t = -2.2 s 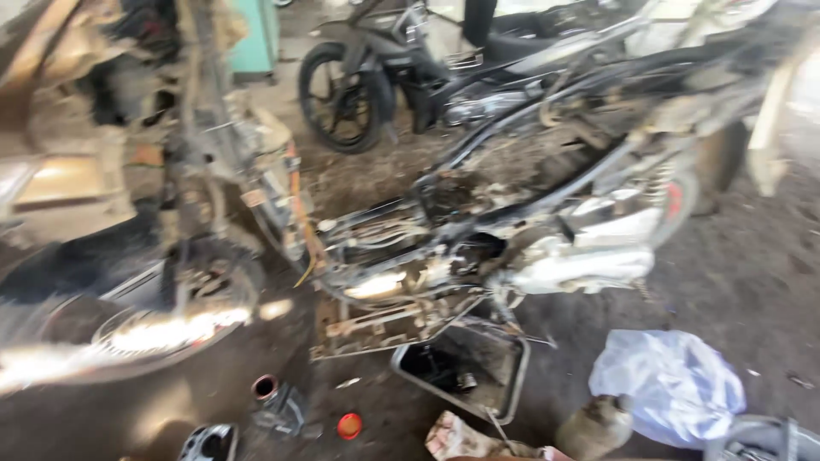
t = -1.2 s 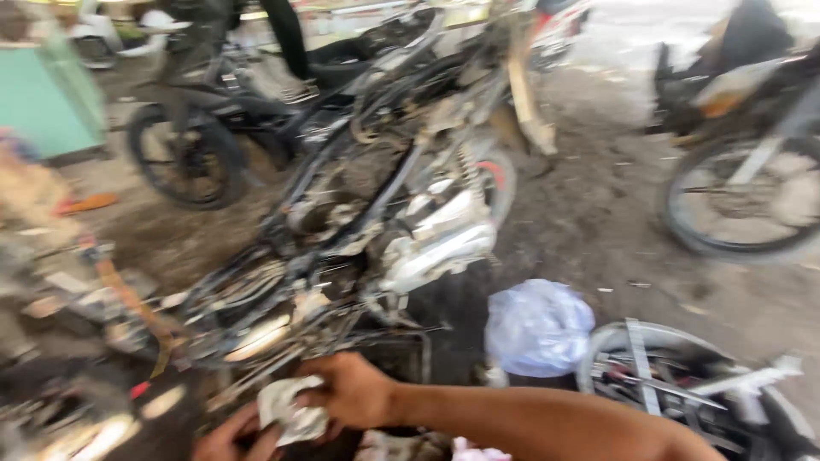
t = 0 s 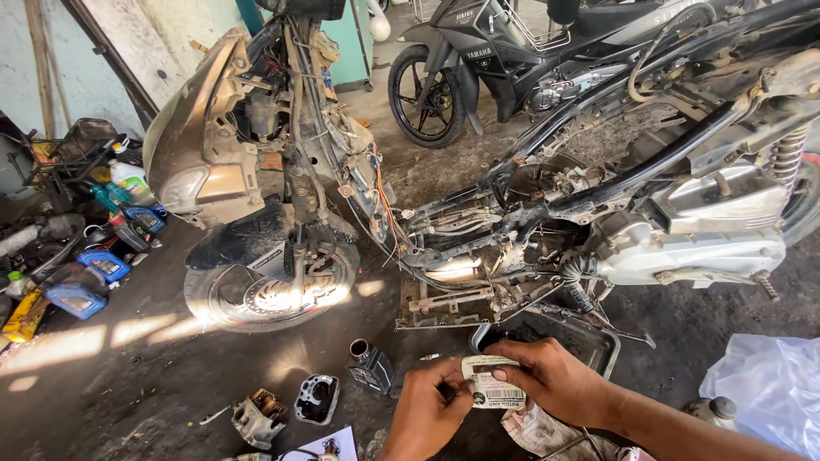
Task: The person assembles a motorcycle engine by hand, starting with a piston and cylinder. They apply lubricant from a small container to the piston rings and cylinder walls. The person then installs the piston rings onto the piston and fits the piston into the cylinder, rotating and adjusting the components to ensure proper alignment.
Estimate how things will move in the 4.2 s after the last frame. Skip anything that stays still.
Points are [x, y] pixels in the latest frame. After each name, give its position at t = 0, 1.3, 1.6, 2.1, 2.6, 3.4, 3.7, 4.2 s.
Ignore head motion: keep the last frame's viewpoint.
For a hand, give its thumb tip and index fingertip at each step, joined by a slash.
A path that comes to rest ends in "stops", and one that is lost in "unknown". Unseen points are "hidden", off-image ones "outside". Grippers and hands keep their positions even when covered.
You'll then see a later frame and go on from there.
left hand: [463, 395]/[472, 376] [461, 377]/[456, 370] [464, 387]/[466, 374] [468, 391]/[469, 379] [469, 384]/[470, 379] [479, 400]/[485, 396] [479, 396]/[486, 390] [490, 413]/[498, 418]
right hand: [502, 374]/[487, 364] [500, 411]/[477, 367] [494, 404]/[477, 361] [495, 403]/[477, 361] [490, 401]/[471, 360] [492, 412]/[471, 388] [495, 398]/[470, 389] [492, 378]/[487, 386]

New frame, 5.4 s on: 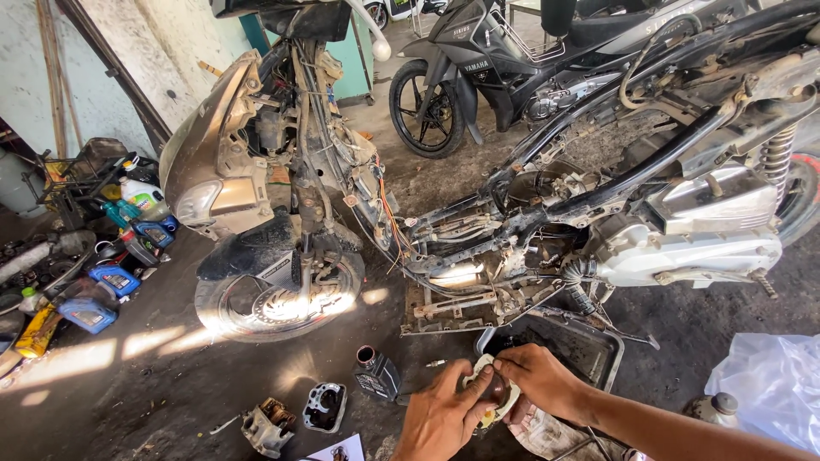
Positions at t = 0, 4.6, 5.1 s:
right hand: [494, 367]/[489, 386] [496, 371]/[500, 364] [495, 369]/[501, 363]

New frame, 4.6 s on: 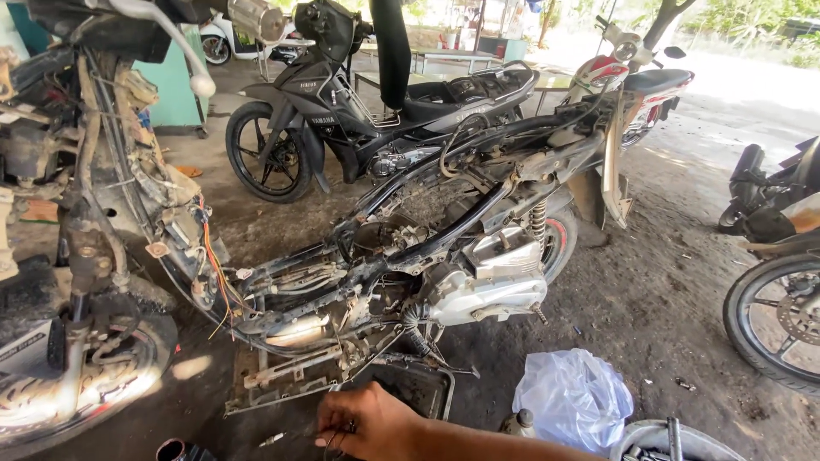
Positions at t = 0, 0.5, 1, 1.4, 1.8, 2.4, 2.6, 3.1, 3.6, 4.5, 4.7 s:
set of thin piston rings: [341, 433] [338, 432] [321, 418] [317, 460] outside [332, 439] [340, 447] [340, 450] outside [361, 436] [395, 407]
right hand: [324, 442]/[329, 433] [324, 441]/[330, 432] [320, 448]/[319, 437] [300, 459]/[303, 453] outside [333, 423]/[330, 420] [336, 430]/[335, 432] [335, 441]/[335, 440] [323, 457]/[324, 459] [356, 420]/[348, 422] [387, 381]/[380, 368]

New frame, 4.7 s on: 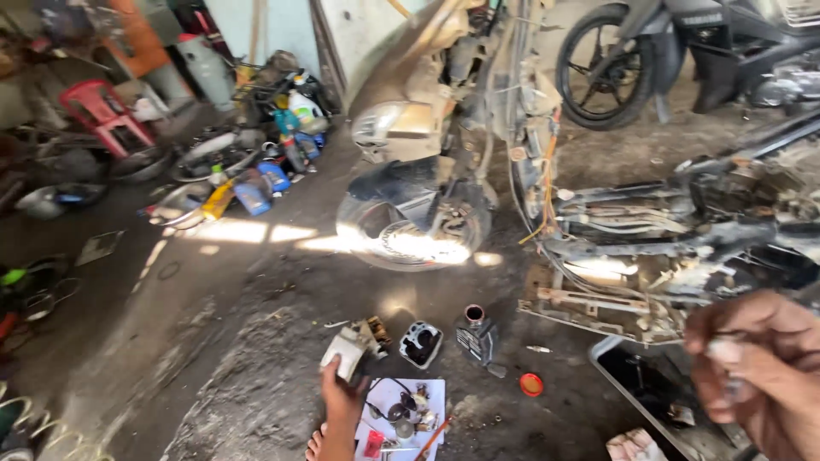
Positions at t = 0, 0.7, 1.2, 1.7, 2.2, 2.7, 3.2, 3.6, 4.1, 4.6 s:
set of thin piston rings: [730, 378] hidden hidden outside [677, 414] [661, 391] [621, 417] [625, 426] [624, 434] [635, 431]
finned cylinder block with green gasket: [346, 352] [503, 317] [557, 352] [527, 341] [550, 354] [560, 348] [565, 342] [569, 348] stops
left hand: [335, 361]/[337, 356] [440, 318]/[498, 288] [476, 348]/[518, 312] [471, 342]/[520, 320] [495, 348]/[547, 334] [508, 348]/[553, 343] [524, 349]/[564, 348] [524, 350]/[566, 353] [532, 360]/[571, 360] [535, 359]/[570, 357]
right hand: [727, 345]/[720, 327] [583, 421]/[577, 394] [606, 420]/[600, 393] [619, 420]/[576, 389] [628, 380]/[610, 341] [616, 378]/[612, 332] [589, 404]/[595, 357] [594, 401]/[599, 367] [593, 406]/[604, 378] [603, 395]/[599, 375]

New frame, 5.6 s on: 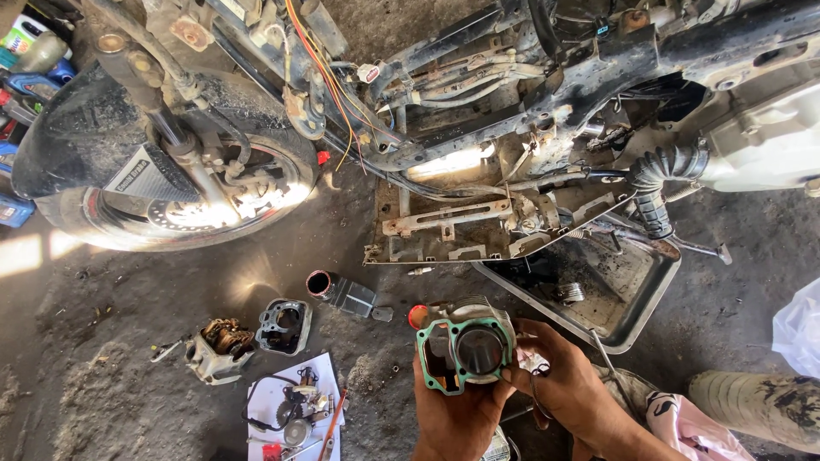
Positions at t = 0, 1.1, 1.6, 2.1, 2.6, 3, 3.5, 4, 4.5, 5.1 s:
set of thin piston rings: [542, 397] [581, 416] [575, 406] [569, 403] [523, 370] [522, 375] [519, 364] [520, 360] [511, 352] [521, 368]
finned cylinder block with green gasket: [465, 348] [522, 368] [515, 369] [512, 368] [517, 372] stops
left hand: [427, 341]/[474, 322] [478, 351]/[507, 383] [465, 362]/[506, 403] [474, 376]/[479, 400] [501, 369]/[502, 365] [512, 377]/[509, 372] [504, 361]/[503, 361] [501, 368]/[502, 363] [485, 353]/[486, 350] [502, 361]/[504, 354]
right hand: [507, 373]/[516, 327] [548, 393]/[547, 368] [542, 390]/[542, 367] [537, 387]/[546, 366] [539, 376]/[537, 379] [527, 370]/[518, 365] [536, 357]/[528, 356] [537, 356]/[527, 354] [536, 357]/[527, 350] [545, 379]/[525, 369]

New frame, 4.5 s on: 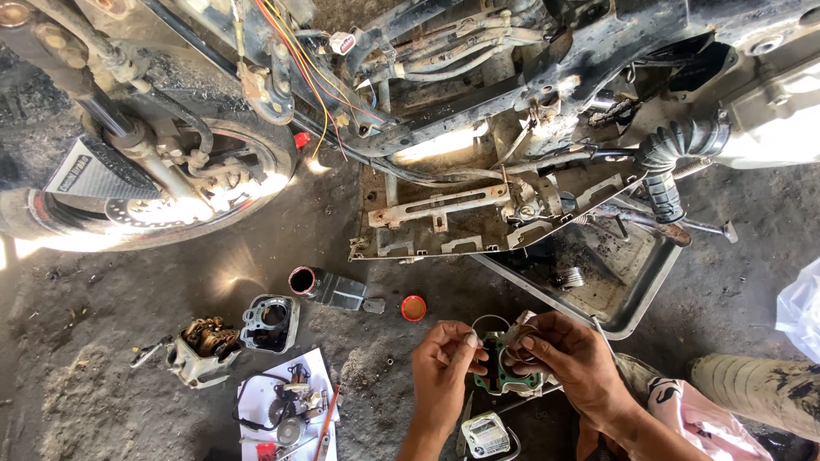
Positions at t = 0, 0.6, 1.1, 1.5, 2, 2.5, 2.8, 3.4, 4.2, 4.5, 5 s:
set of thin piston rings: [502, 338] [513, 353] [517, 354] hidden hidden hidden hidden outside hidden hidden hidden
left hand: [476, 342]/[476, 338] [494, 348]/[495, 339] [499, 356]/[502, 352] [499, 363]/[504, 358] [504, 382]/[500, 361] [506, 395]/[503, 357] [506, 394]/[504, 368] outside outside outside unknown
right hand: [528, 342]/[519, 335] [538, 363]/[517, 355] [533, 361]/[522, 353] [539, 362]/[515, 351] [526, 380]/[517, 372] [549, 383]/[519, 352] [545, 387]/[520, 361] [619, 446]/[569, 422] outside outside outside

